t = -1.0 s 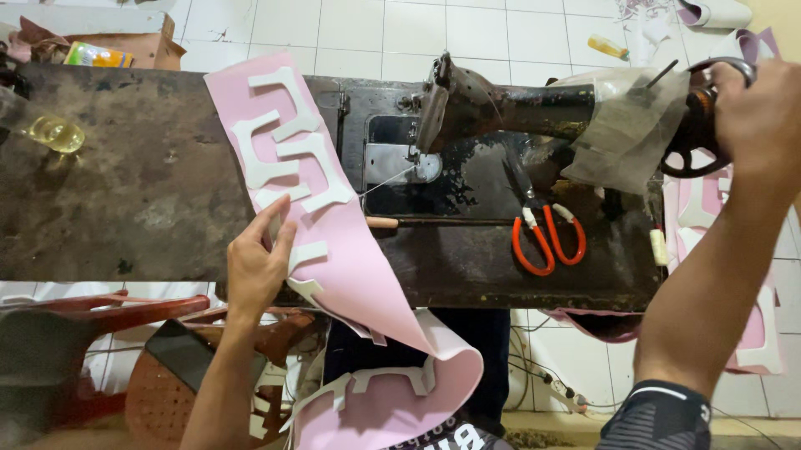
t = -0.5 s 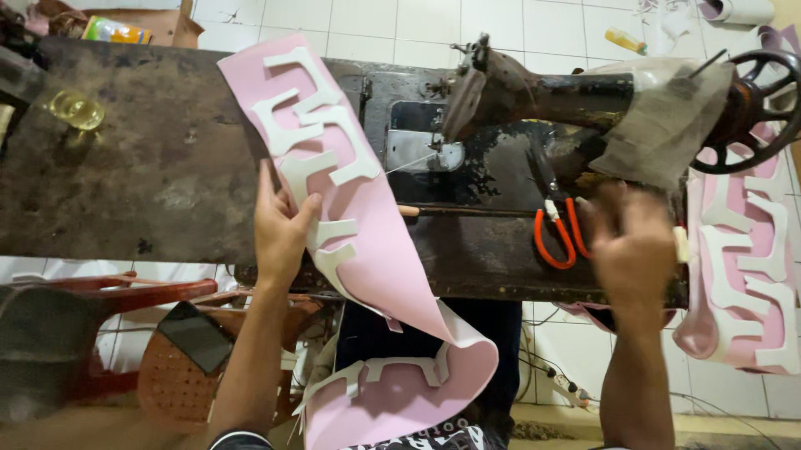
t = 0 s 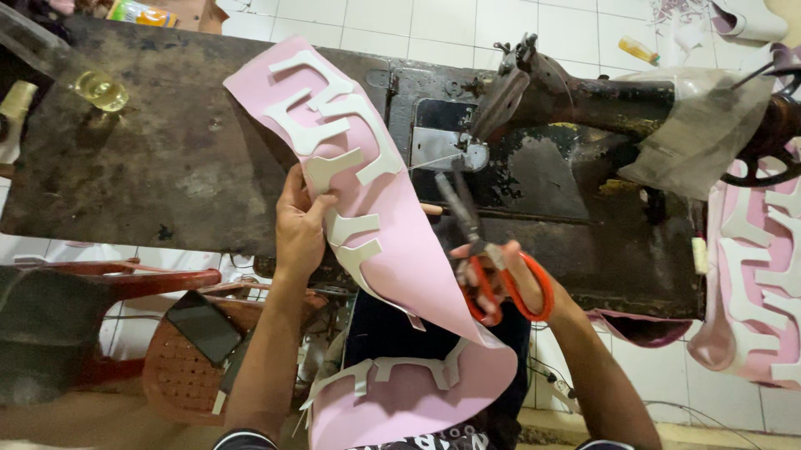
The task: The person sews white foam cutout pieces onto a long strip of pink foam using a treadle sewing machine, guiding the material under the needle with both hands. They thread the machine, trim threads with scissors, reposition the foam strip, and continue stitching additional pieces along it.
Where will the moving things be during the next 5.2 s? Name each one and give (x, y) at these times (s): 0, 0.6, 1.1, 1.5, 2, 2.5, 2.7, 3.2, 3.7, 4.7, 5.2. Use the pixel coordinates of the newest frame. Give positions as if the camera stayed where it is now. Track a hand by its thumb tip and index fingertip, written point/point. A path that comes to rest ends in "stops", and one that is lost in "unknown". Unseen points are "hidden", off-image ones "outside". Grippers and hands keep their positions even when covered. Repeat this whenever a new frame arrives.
long pink foam strip with white cutouts: (378, 231) (366, 243) (338, 277) (331, 286) (354, 281) (355, 265) (350, 265) (350, 277) (325, 281) (341, 283) (363, 296)
red-handled scissors: (486, 256) (507, 238) (567, 219) (567, 218) (564, 222) (474, 222) (472, 212) (479, 224) (398, 214) (494, 232) (556, 206)
left hand: (334, 195)/(322, 160) (325, 225)/(315, 193) (316, 265)/(285, 221) (315, 280)/(280, 232) (393, 167)/(363, 129) (378, 160)/(372, 152) (380, 161)/(377, 153) (355, 148)/(359, 146) (318, 147)/(309, 135) (333, 137)/(334, 130) (380, 130)/(388, 120)
right hand: (516, 243)/(467, 251) (500, 251)/(508, 220) (560, 227)/(587, 209) (558, 227)/(584, 205) (558, 231)/(583, 204) (457, 237)/(487, 200) (456, 227)/(480, 189) (451, 236)/(467, 209) (375, 235)/(398, 197) (473, 233)/(489, 211) (567, 211)/(589, 202)

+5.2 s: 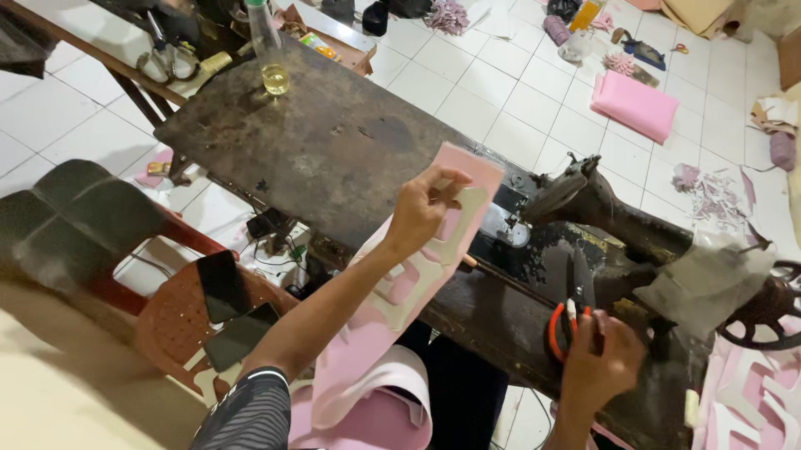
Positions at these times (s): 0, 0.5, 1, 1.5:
long pink foam strip with white cutouts: (388, 306) (451, 280) (411, 265) (407, 254)
left hand: (460, 185)/(468, 181) (413, 267)/(404, 193) (390, 186)/(396, 185) (379, 192)/(364, 173)
right hand: (580, 316)/(601, 315) (485, 261)/(493, 239) (494, 223)/(494, 210) (417, 349)/(438, 299)

